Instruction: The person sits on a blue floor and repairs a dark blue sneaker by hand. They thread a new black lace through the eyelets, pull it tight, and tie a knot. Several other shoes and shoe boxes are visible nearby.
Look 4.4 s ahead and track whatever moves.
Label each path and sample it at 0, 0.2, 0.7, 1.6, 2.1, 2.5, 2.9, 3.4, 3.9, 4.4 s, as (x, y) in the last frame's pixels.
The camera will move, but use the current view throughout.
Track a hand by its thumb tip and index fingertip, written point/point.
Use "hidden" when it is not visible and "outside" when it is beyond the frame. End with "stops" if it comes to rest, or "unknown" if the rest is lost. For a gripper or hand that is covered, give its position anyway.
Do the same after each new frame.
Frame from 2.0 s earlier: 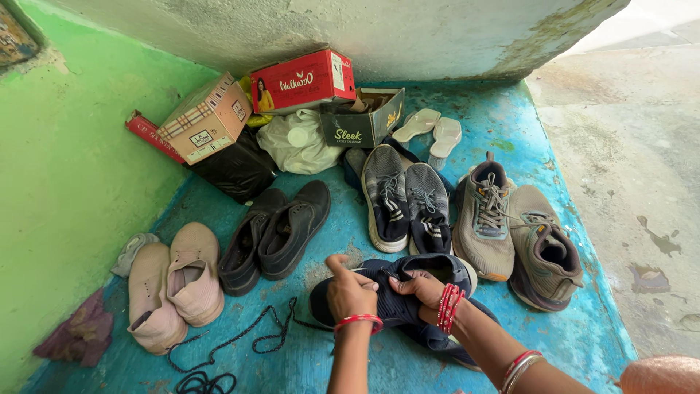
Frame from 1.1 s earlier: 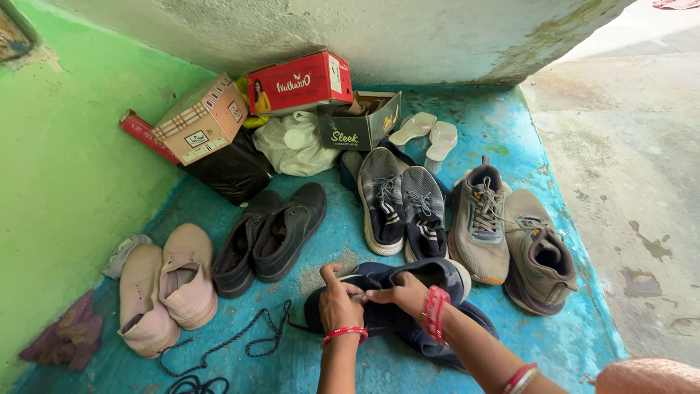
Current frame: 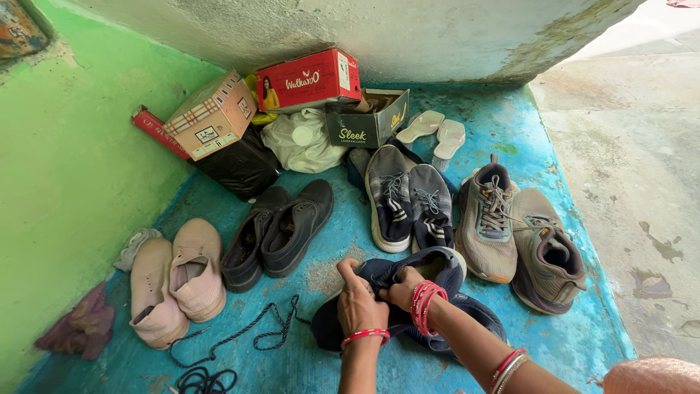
black shoelace: (376, 290) (375, 289) (368, 287) (366, 283) (372, 280) (383, 274) (388, 285) (341, 341) (345, 349) (375, 289)
left hand: (375, 301)/(355, 267) (372, 296)/(352, 268) (366, 287)/(343, 267) (366, 286)/(341, 254) (370, 287)/(349, 256) (384, 279)/(357, 246) (382, 278)/(359, 246) (378, 283)/(363, 252) (377, 296)/(360, 261) (370, 298)/(355, 265)
right hand: (381, 293)/(386, 284) (383, 293)/(394, 287) (390, 286)/(401, 277) (386, 281)/(398, 275) (386, 282)/(394, 279) (382, 283)/(394, 286) (391, 286)/(399, 285) (386, 290)/(391, 286) (392, 296)/(394, 289) (388, 301)/(399, 284)

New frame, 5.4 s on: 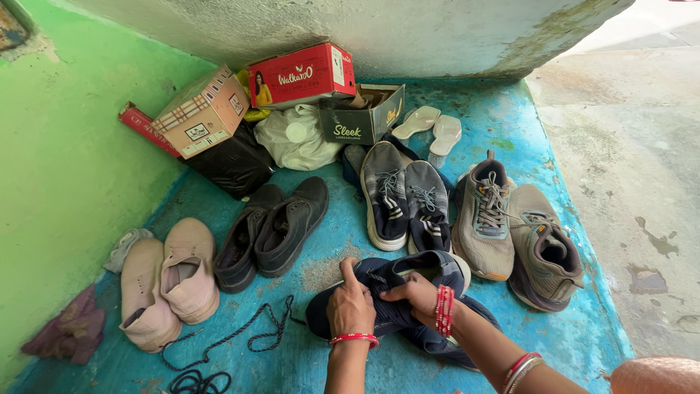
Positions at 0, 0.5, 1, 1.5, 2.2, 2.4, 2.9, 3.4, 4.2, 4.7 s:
black shoelace: (373, 287) (372, 285) (377, 280) (383, 280) (348, 346) (345, 342) (343, 340) (373, 279) (367, 307) (367, 307)
left hand: (366, 292)/(351, 260) (365, 291)/(363, 287) (367, 292)/(363, 295) (369, 297)/(369, 291) (369, 312)/(370, 305) (364, 303)/(362, 299) (366, 299)/(362, 296) (368, 294)/(366, 295) (353, 291)/(315, 271) (336, 278)/(312, 286)
right hand: (384, 295)/(376, 288) (396, 287)/(389, 289) (384, 291)/(387, 286) (382, 288)/(386, 289) (384, 291)/(399, 284) (385, 290)/(397, 288) (385, 286)/(390, 290) (383, 282)/(396, 271) (402, 280)/(404, 274) (418, 265)/(417, 267)

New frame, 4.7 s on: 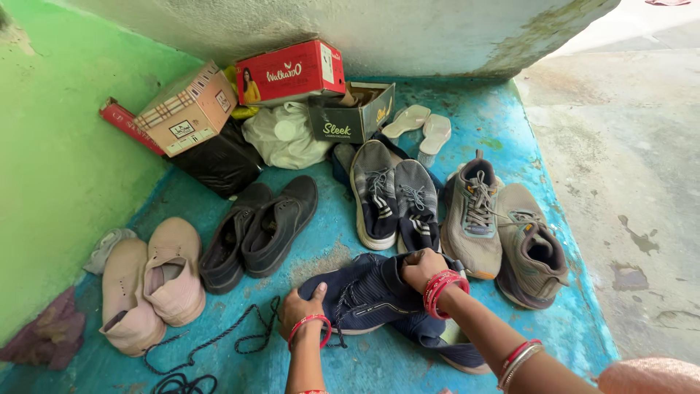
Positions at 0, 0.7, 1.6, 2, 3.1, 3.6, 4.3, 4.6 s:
dark blue knit sneaker: (375, 293) (374, 299) (372, 296) (388, 291) (390, 282) stops
black shoelace: (342, 311) (342, 311) (342, 311) (342, 311) (385, 329) (383, 328) (439, 252) (446, 218)
left hand: (324, 285)/(299, 292) (317, 299)/(291, 291) (350, 295)/(297, 264) (385, 293)/(368, 261) (367, 270)/(366, 269) (362, 286)/(372, 265) (410, 244)/(411, 231) (430, 238)/(423, 207)
right hand: (406, 270)/(404, 272) (536, 198)/(536, 197) (360, 283)/(375, 287) (380, 272)/(382, 278) (391, 254)/(381, 266) (402, 267)/(407, 269) (424, 230)/(418, 221) (450, 191)/(441, 192)

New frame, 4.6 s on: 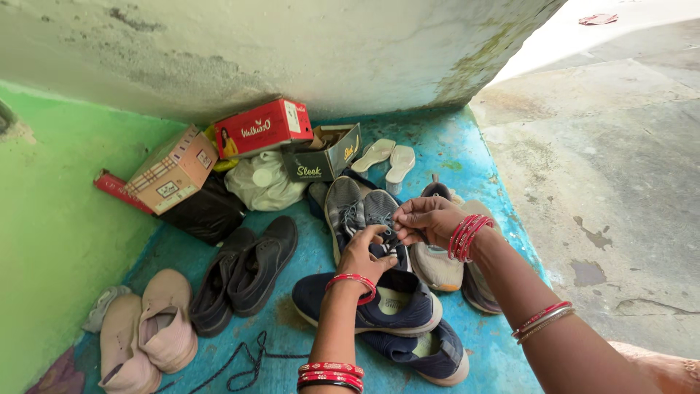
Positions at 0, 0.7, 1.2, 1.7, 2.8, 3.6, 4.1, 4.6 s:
black shoelace: (390, 241) (382, 259) (357, 281) (351, 297) stops
left hand: (393, 259)/(384, 232) (371, 260)/(372, 260) (342, 282)/(341, 281) (337, 306)/(305, 290) (356, 312)/(346, 298) (353, 313)/(353, 298) stops
right hand: (402, 215)/(395, 217) (389, 235)/(386, 247) (393, 296)/(387, 289) (384, 310)/(382, 301) (393, 315)/(392, 308) (381, 307)/(379, 303) (386, 307)/(384, 305) (389, 308)/(386, 307)

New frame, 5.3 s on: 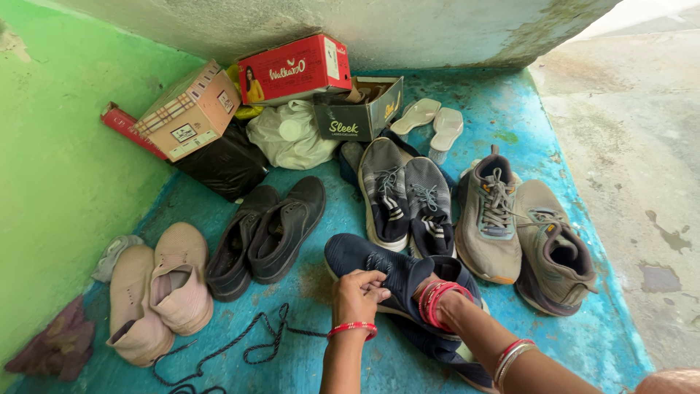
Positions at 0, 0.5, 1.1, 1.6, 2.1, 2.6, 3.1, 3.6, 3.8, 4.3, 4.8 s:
dark blue knit sneaker: (399, 279) (398, 282) (398, 286) (393, 285) (390, 299) (390, 299) (390, 299) (392, 292) (392, 283) stops
black shoelace: (378, 273) (376, 275) (376, 271) (368, 268) (347, 256) (302, 269) (329, 267) (372, 266) (372, 260) (379, 259) (380, 259)
left hand: (384, 292)/(383, 278) (381, 291)/(380, 278) (385, 290)/(380, 281) (347, 264)/(359, 263) (285, 218)/(292, 220) (254, 217)/(257, 222) (270, 187)/(268, 188) (371, 242)/(367, 235) (373, 251)/(375, 247) (370, 252)/(368, 246) (371, 249)/(369, 251)
right hand: (413, 289)/(409, 287) (413, 280)/(406, 279) (410, 268)/(391, 266) (390, 280)/(391, 275) (401, 241)/(415, 240) (339, 267)/(341, 265) (384, 246)/(390, 242) (390, 261)/(393, 271) (389, 259)/(383, 261) (382, 268)/(380, 263) (383, 270)/(382, 267)

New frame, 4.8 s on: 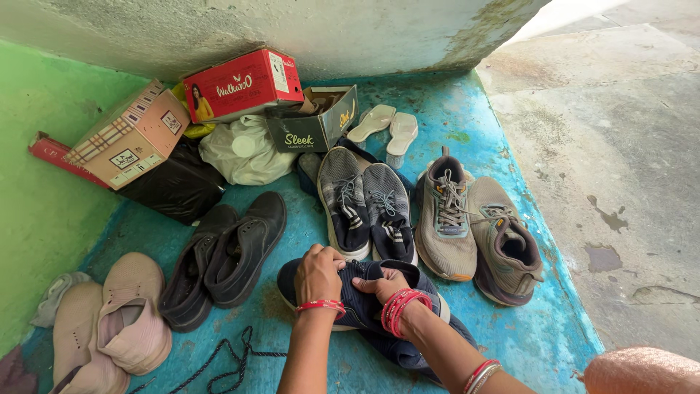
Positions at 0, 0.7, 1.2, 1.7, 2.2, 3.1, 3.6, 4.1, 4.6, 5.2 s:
dark blue knit sneaker: (359, 295) (360, 295) (361, 296) (361, 298) (359, 299) (363, 299) (365, 300) stops
black shoelace: (351, 268) (353, 269) (355, 272) (356, 277) (353, 277) (353, 279) (365, 288) stops
left hand: (340, 260)/(339, 262) (343, 261)/(339, 266) (342, 273)/(329, 251) (355, 281)/(334, 249) (340, 271)/(327, 248) (343, 272)/(321, 257) (353, 272)/(346, 252) (354, 286)/(328, 264) (352, 285)/(325, 274) (365, 289)/(331, 273)
right hand: (355, 280)/(353, 277) (353, 282)/(352, 279) (356, 278)/(357, 278) (357, 284)/(359, 276) (358, 285)/(355, 280) (358, 287)/(355, 282) (364, 293)/(363, 291) (365, 294)/(362, 290) (365, 295)/(364, 290) (368, 295)/(371, 292)

